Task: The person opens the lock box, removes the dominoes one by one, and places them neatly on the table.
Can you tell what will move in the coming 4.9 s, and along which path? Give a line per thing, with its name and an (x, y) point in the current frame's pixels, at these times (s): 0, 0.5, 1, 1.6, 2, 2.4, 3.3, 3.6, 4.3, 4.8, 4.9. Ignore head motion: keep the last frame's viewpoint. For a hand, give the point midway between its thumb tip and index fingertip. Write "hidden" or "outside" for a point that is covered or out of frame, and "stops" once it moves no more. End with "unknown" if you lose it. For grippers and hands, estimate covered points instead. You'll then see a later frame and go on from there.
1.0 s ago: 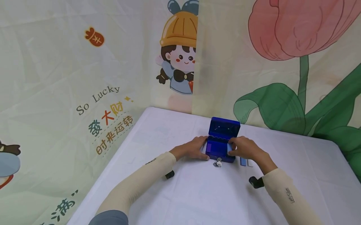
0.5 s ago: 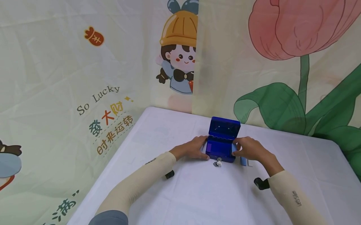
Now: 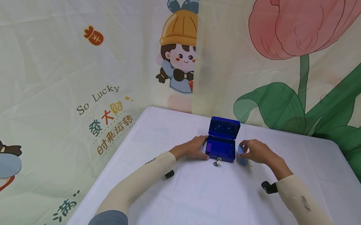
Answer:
light blue domino: (241, 151) (249, 154) (256, 158) (257, 161) stops
right hand: (229, 152) (237, 156) (244, 159) (245, 163) (245, 163) (245, 163) (225, 148) (214, 145) (201, 146) stops

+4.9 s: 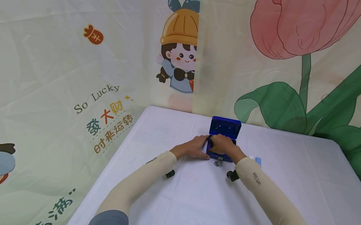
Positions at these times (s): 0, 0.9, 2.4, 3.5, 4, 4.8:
purple domino: (210, 145) (211, 144) (219, 144) (233, 146) (241, 148) (254, 154)
right hand: (199, 147) (199, 147) (206, 146) (221, 147) (228, 149) (242, 156)

